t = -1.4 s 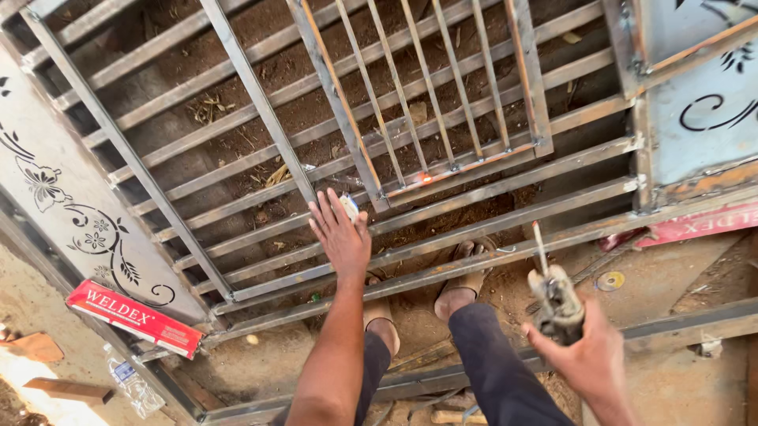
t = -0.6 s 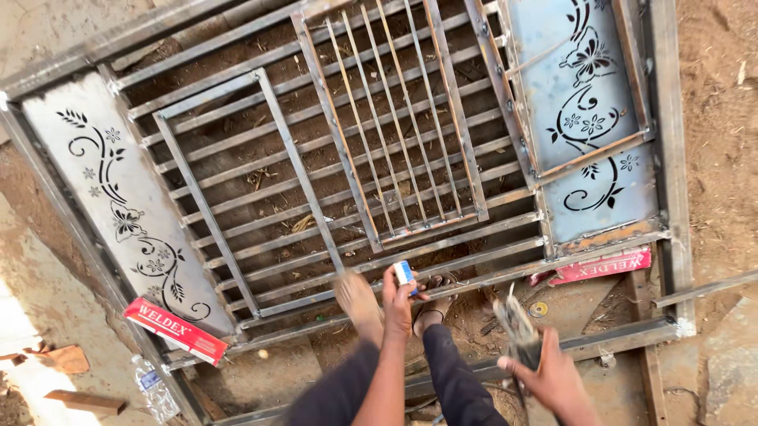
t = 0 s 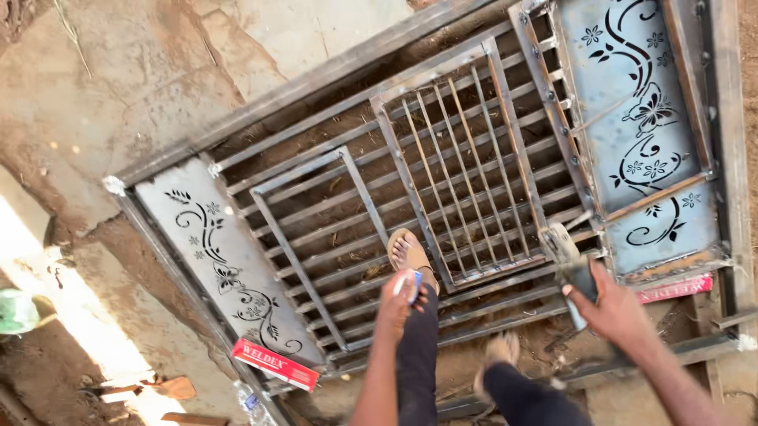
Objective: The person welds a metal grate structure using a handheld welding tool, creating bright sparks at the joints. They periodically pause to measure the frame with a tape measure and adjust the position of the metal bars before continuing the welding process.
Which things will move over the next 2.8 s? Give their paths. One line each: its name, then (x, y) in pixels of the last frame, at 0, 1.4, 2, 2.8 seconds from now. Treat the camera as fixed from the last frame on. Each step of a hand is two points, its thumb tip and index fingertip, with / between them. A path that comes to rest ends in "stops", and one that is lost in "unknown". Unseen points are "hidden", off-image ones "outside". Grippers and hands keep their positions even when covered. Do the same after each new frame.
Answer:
welding electrode holder: (571, 270) (534, 125) (550, 124) (534, 107)
small white and blue tape measure: (409, 284) (425, 139) (410, 164) (411, 159)
left hand: (407, 275)/(412, 269) (429, 138)/(429, 127) (416, 162)/(416, 152) (415, 158)/(417, 148)
right hand: (565, 286)/(590, 254) (517, 143)/(540, 131) (536, 138)/(540, 149) (521, 132)/(546, 117)

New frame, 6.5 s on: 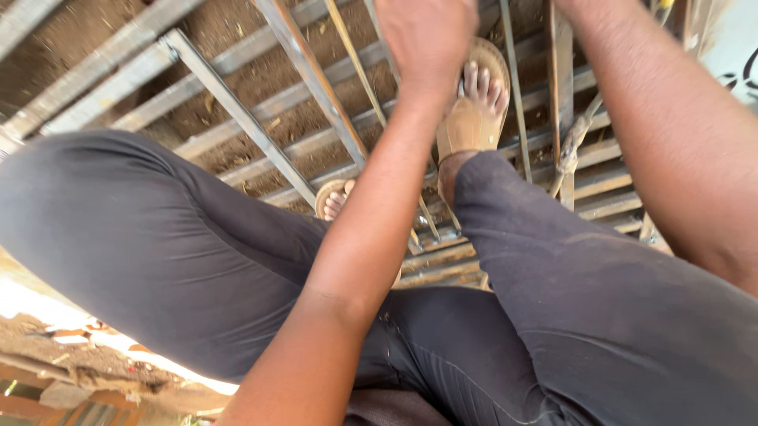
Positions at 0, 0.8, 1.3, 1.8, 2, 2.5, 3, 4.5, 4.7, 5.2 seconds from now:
left hand: outside outside (476, 15)/outside (482, 10)/outside (487, 8)/outside outside (504, 4)/outside (511, 3)/outside (524, 9)/outside (523, 9)/outside
right hand: (464, 58)/(467, 32) outside outside outside outside outside outside outside outside outside

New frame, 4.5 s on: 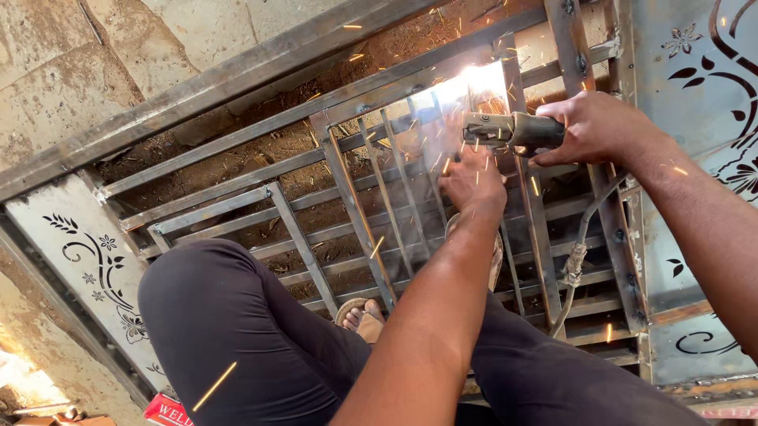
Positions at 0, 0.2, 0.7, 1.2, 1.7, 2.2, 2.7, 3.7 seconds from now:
welding electrode holder: (516, 130) (516, 133) (516, 133) (518, 133) (515, 131) (516, 131) (516, 138) (608, 78)
left hand: (494, 175)/(476, 156) (502, 181)/(474, 153) (501, 181)/(473, 151) (500, 179)/(471, 146) (503, 182)/(467, 147) (504, 181)/(472, 146) (495, 171)/(480, 157) (500, 176)/(462, 134)
right hand: (536, 167)/(541, 115) (535, 169)/(539, 118) (534, 168)/(539, 121) (534, 167)/(541, 121) (534, 167)/(538, 120) (532, 165)/(538, 126) (526, 160)/(549, 132) (584, 116)/(625, 109)

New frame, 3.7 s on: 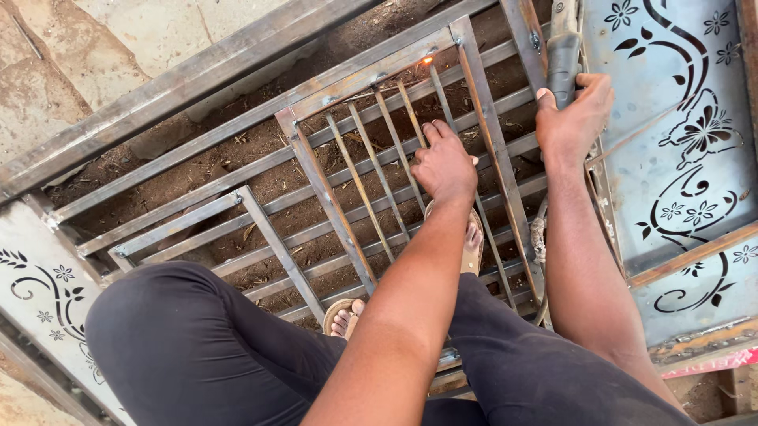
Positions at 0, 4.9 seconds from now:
welding electrode holder: (563, 57) (566, 134)
left hand: (471, 159)/(431, 121) (390, 132)/(368, 131)
right hand: (544, 94)/(581, 84) (443, 152)/(445, 141)

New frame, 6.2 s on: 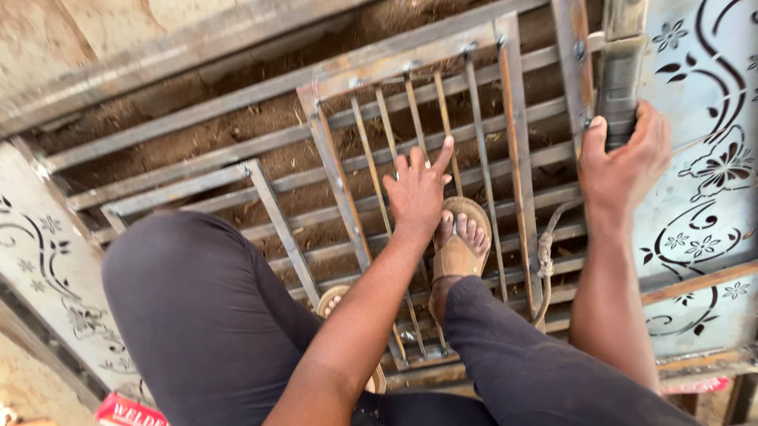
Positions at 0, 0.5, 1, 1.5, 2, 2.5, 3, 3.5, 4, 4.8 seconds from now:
welding electrode holder: (621, 77) (555, 107) (503, 131) (473, 133) stops

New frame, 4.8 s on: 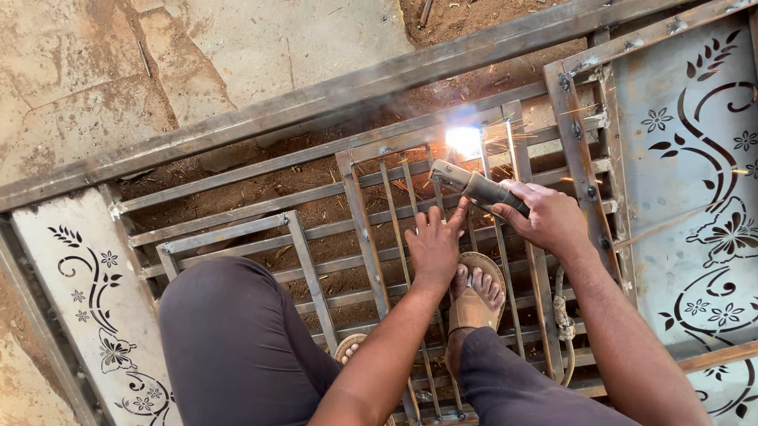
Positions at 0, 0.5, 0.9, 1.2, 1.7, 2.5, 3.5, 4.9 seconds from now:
welding electrode holder: (480, 188) (479, 189) (480, 187) (479, 186) (479, 186) (479, 184) (511, 159) (445, 232)
small white and blue tape measure: hidden hidden hidden hidden hidden hidden (432, 233) outside
left hand: (452, 233)/(464, 200) (447, 235)/(463, 202) (454, 234)/(465, 201) (453, 235)/(464, 201) (456, 235)/(463, 201) (451, 233)/(464, 201) (449, 224)/(421, 194) outside
right hand: (495, 209)/(505, 180) (495, 213)/(505, 183) (497, 208)/(507, 180) (495, 209)/(506, 181) (496, 208)/(506, 181) (495, 206)/(507, 179) (515, 204)/(535, 182) (428, 276)/(453, 265)

